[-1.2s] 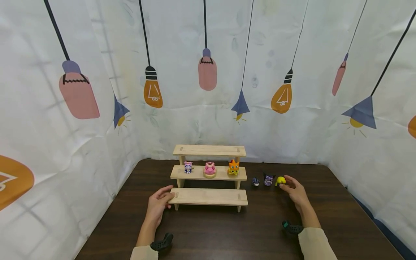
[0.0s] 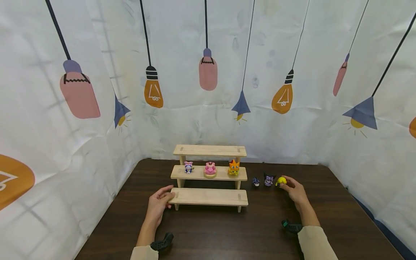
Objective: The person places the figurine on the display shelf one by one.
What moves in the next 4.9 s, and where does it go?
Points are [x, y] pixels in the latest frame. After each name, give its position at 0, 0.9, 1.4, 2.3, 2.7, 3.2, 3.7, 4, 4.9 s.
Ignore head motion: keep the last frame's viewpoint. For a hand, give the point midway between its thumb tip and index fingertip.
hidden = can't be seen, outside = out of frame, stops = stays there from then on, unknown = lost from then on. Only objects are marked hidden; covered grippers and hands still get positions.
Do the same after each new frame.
yellow figurine: [281, 182] [283, 182] [283, 183] [282, 180] [277, 176] [268, 171] [256, 172] [246, 176] [215, 193]
right hand: [277, 181] [279, 181] [279, 182] [278, 177] [273, 173] [262, 169] [250, 171] [240, 176] [208, 192]

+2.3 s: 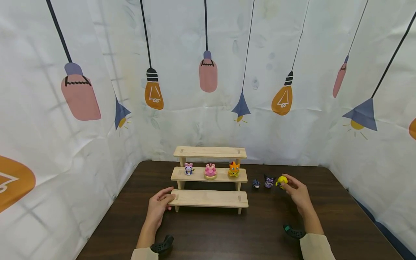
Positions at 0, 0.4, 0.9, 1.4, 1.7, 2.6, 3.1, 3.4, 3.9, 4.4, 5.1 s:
yellow figurine: [282, 181] [277, 177] [268, 172] [256, 173] [246, 177] [216, 194] [201, 196] [196, 194] [191, 192] [187, 192] [186, 191]
right hand: [279, 179] [274, 175] [263, 171] [250, 173] [240, 177] [208, 193] [192, 196] [187, 194] [182, 192] [178, 191] [177, 192]

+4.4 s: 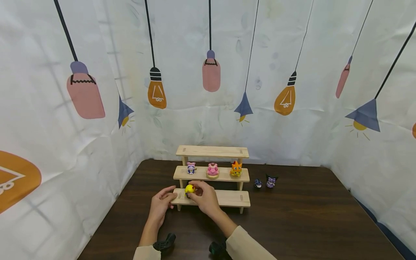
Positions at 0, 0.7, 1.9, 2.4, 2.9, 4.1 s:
right hand: [180, 190] [179, 191] [185, 193] [199, 203] [229, 203] [273, 182]

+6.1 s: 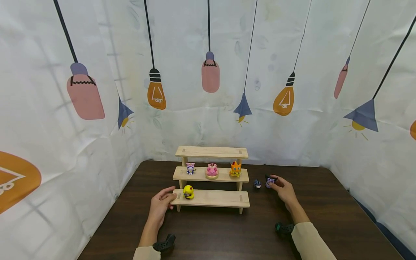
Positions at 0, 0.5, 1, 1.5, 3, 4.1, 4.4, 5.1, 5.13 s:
purple figurine with black ears: [270, 182] [271, 182] [271, 182] [271, 185] [252, 186] [226, 189] [221, 191] [213, 192] [213, 192]
right hand: [265, 180] [266, 181] [267, 181] [266, 183] [245, 185] [218, 189] [213, 190] [206, 191] [206, 191]

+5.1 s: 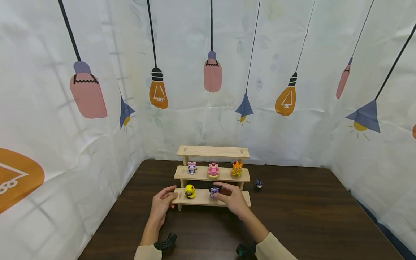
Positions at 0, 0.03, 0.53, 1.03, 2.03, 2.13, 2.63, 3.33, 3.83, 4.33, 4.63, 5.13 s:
right hand: [208, 191] [207, 191] [205, 191] [204, 192] [204, 191] [204, 191] [206, 191] [226, 199] [256, 185] [256, 183] stops

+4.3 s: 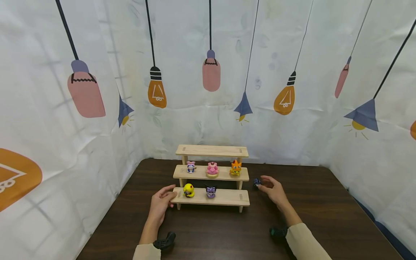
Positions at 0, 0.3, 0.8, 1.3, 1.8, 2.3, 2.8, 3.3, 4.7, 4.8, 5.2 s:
small dark blue figurine: [257, 183] [257, 181] [257, 181] [257, 181] [258, 181] [259, 184] [258, 188] [259, 190] [251, 186] [250, 186] [244, 189]
right hand: [255, 182] [253, 181] [252, 181] [252, 182] [253, 181] [253, 184] [252, 189] [253, 190] [244, 187] [243, 187] [237, 190]

